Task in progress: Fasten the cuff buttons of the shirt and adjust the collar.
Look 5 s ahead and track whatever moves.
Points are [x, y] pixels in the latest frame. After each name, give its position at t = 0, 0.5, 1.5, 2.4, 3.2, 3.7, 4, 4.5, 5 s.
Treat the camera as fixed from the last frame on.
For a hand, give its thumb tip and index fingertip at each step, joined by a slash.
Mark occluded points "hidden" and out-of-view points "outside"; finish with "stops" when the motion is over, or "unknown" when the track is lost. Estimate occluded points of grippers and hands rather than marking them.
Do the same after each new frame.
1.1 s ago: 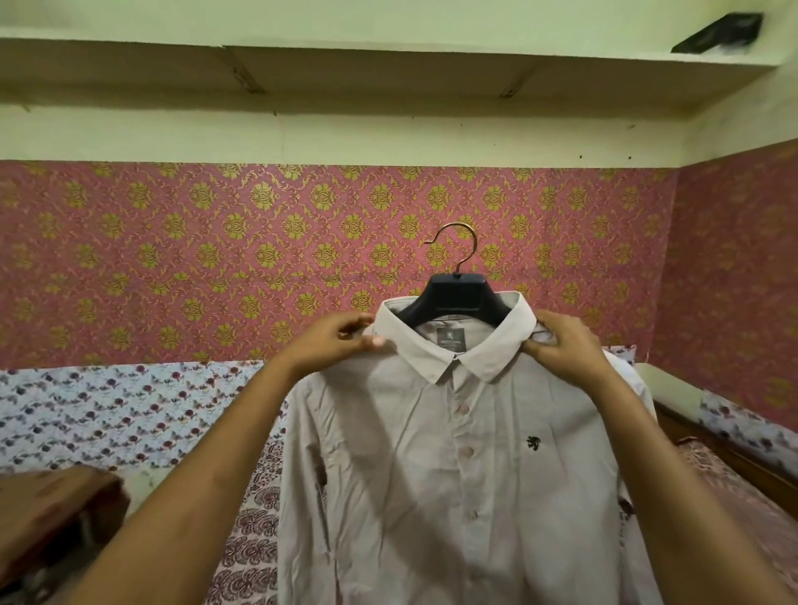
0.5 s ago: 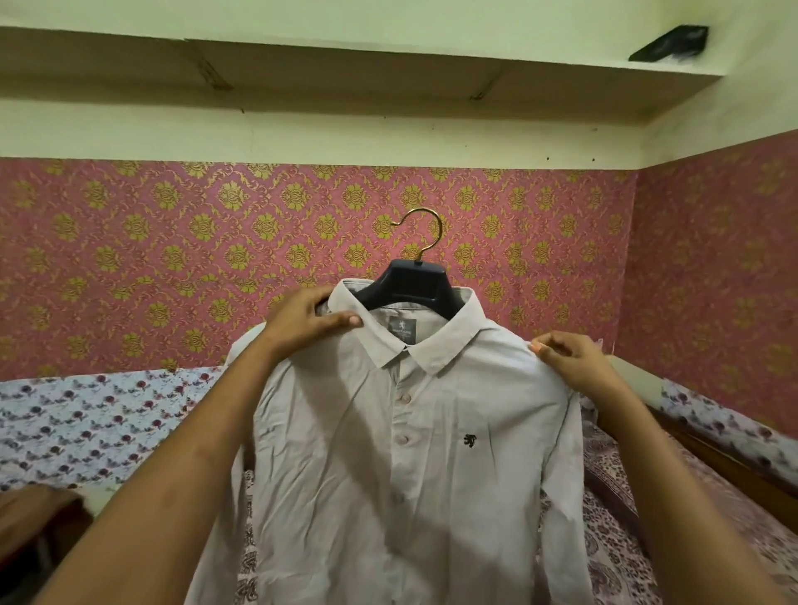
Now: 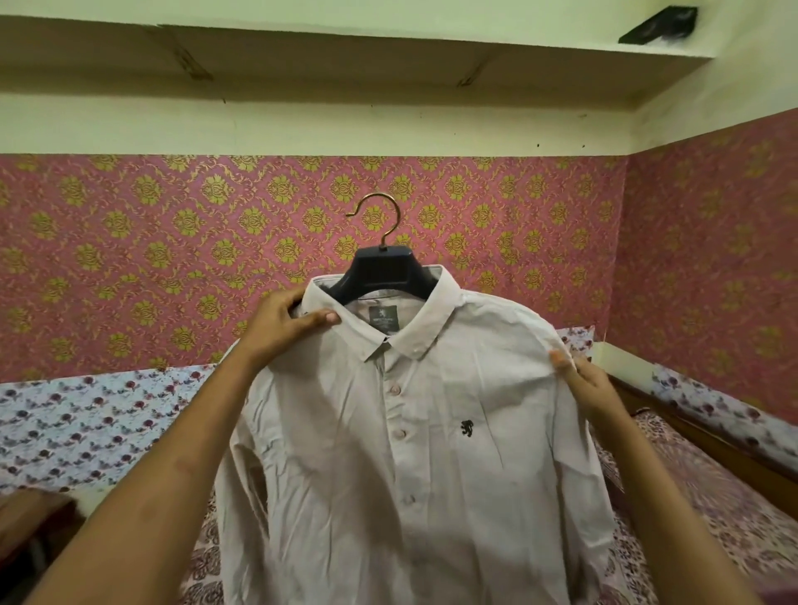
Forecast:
light grey button-up shirt on a black hanger: [401, 447] [409, 442] [403, 454] [419, 448] [438, 461] [447, 459] [451, 465] [467, 468] [475, 481]
left hand: [338, 313]/[334, 307] [357, 308]/[354, 301] [361, 324]/[352, 317] [359, 315]/[351, 310] [316, 395]/[308, 352] [298, 387]/[308, 361] [288, 383]/[290, 378] [424, 333]/[401, 321] [450, 332]/[432, 321]
right hand: [553, 351]/[539, 366] [580, 364]/[577, 377] [557, 378]/[541, 385] [611, 383]/[631, 354] [477, 326]/[515, 324] [493, 326]/[529, 330] [499, 337]/[536, 339] [511, 340]/[539, 332] [534, 346]/[559, 342]

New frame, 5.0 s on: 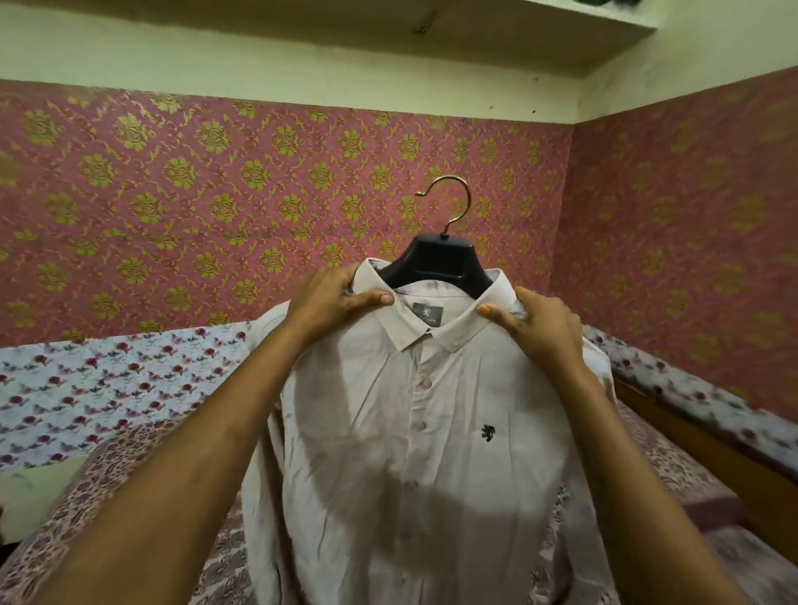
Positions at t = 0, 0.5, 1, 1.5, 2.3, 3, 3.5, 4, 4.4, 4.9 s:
light grey button-up shirt on a black hanger: [418, 437] [473, 493] hidden hidden hidden hidden hidden hidden hidden hidden
left hand: [394, 292]/[376, 281] [475, 304]/[471, 283] unknown
right hand: [477, 304]/[500, 301] [601, 350]/[672, 390] unknown

